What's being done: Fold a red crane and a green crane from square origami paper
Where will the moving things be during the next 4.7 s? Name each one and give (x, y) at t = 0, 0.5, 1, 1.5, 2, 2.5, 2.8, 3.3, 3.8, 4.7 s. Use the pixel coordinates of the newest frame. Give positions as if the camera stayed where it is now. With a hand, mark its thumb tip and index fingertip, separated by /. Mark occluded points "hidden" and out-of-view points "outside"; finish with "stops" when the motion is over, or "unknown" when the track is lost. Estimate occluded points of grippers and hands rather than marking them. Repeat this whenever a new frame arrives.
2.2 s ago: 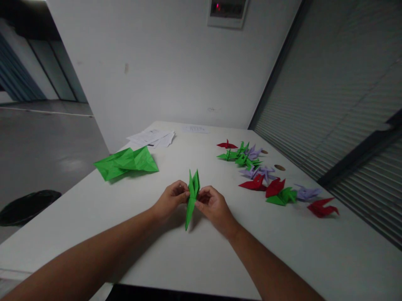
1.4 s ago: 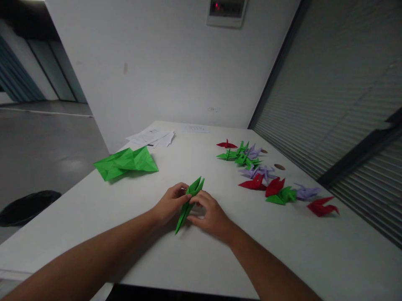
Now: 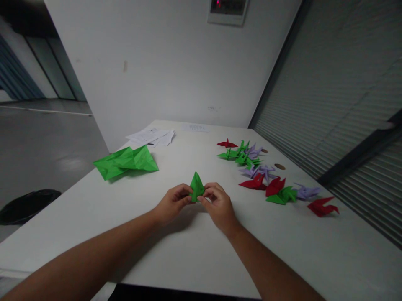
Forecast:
left hand: (194, 199)/(193, 196) (196, 201)/(189, 186) (194, 198)/(186, 187) (193, 196)/(187, 186) (197, 200)/(190, 195) (194, 199)/(188, 194) (192, 200)/(189, 195) (199, 203)/(195, 195) (194, 197)/(188, 194) (195, 199)/(190, 195)
right hand: (199, 196)/(203, 199) (198, 197)/(206, 196) (198, 197)/(203, 196) (197, 199)/(200, 195) (193, 202)/(196, 197) (194, 200)/(197, 198) (194, 200)/(199, 201) (195, 199)/(200, 200) stops

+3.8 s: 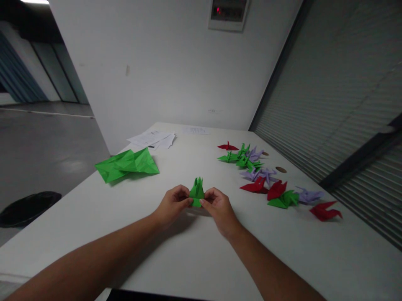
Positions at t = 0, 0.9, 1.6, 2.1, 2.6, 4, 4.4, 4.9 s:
green origami crane: (197, 194) (196, 198) (197, 198) (196, 200) (195, 205) stops
left hand: (196, 200)/(189, 197) (196, 202)/(191, 198) (196, 203)/(196, 197) (196, 202)/(195, 200) (197, 202)/(195, 204) (198, 202)/(194, 206) stops
right hand: (199, 200)/(205, 199) (199, 202)/(200, 201) (199, 202)/(198, 194) (199, 201)/(200, 203) (198, 203)/(200, 204) (204, 199)/(197, 194) (202, 196)/(200, 195) (202, 197)/(207, 199)

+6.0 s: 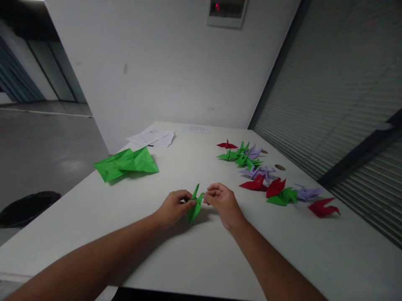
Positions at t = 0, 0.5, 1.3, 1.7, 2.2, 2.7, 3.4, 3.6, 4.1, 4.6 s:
green origami crane: (195, 205) (195, 200) (193, 195) (192, 194) (195, 195) (193, 198) (196, 199) stops
left hand: (197, 202)/(193, 205) (196, 196)/(197, 198) (191, 191)/(191, 192) (191, 190)/(191, 192) (191, 190)/(194, 192) (192, 191)/(193, 191) (196, 201)/(200, 196) (195, 201)/(196, 195) (193, 202)/(191, 193) (192, 198)/(189, 193)
right hand: (202, 195)/(208, 191) (196, 201)/(196, 197) (191, 206)/(193, 197) (193, 206)/(194, 195) (195, 199)/(198, 199) (196, 200)/(195, 198) (198, 197)/(203, 196) (198, 197)/(203, 196) (203, 197)/(207, 196) (206, 197)/(211, 195)

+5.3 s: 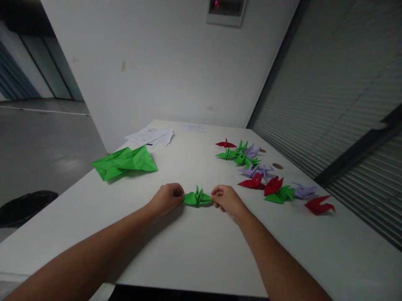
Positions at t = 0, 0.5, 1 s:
left hand: (183, 198)/(182, 197) (181, 198)/(182, 199) (186, 206)/(189, 206)

